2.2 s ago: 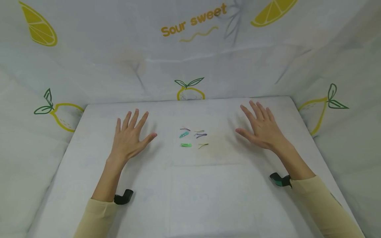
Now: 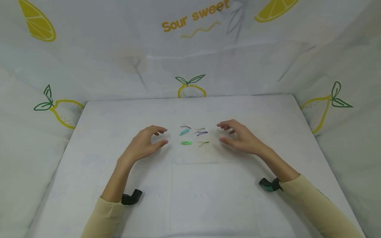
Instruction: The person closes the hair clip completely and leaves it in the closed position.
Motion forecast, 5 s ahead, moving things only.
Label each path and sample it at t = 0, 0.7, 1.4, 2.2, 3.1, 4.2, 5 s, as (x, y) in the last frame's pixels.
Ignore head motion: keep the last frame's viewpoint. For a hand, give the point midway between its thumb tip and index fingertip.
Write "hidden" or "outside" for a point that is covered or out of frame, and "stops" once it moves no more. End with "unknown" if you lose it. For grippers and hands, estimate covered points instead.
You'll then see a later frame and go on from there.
left hand: (170, 137) (177, 140) (183, 142) (188, 143) (192, 144) (199, 144) (203, 144)
right hand: (224, 133) (218, 136) (214, 138) (213, 140) stops

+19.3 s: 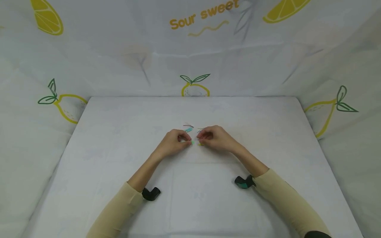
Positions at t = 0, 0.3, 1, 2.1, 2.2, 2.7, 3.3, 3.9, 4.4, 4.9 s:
left hand: (195, 143) (194, 143) (189, 144) stops
right hand: (203, 141) (200, 142) (197, 144) (195, 145) (196, 145) (196, 145) (195, 145) (196, 146) (196, 147) (196, 143)

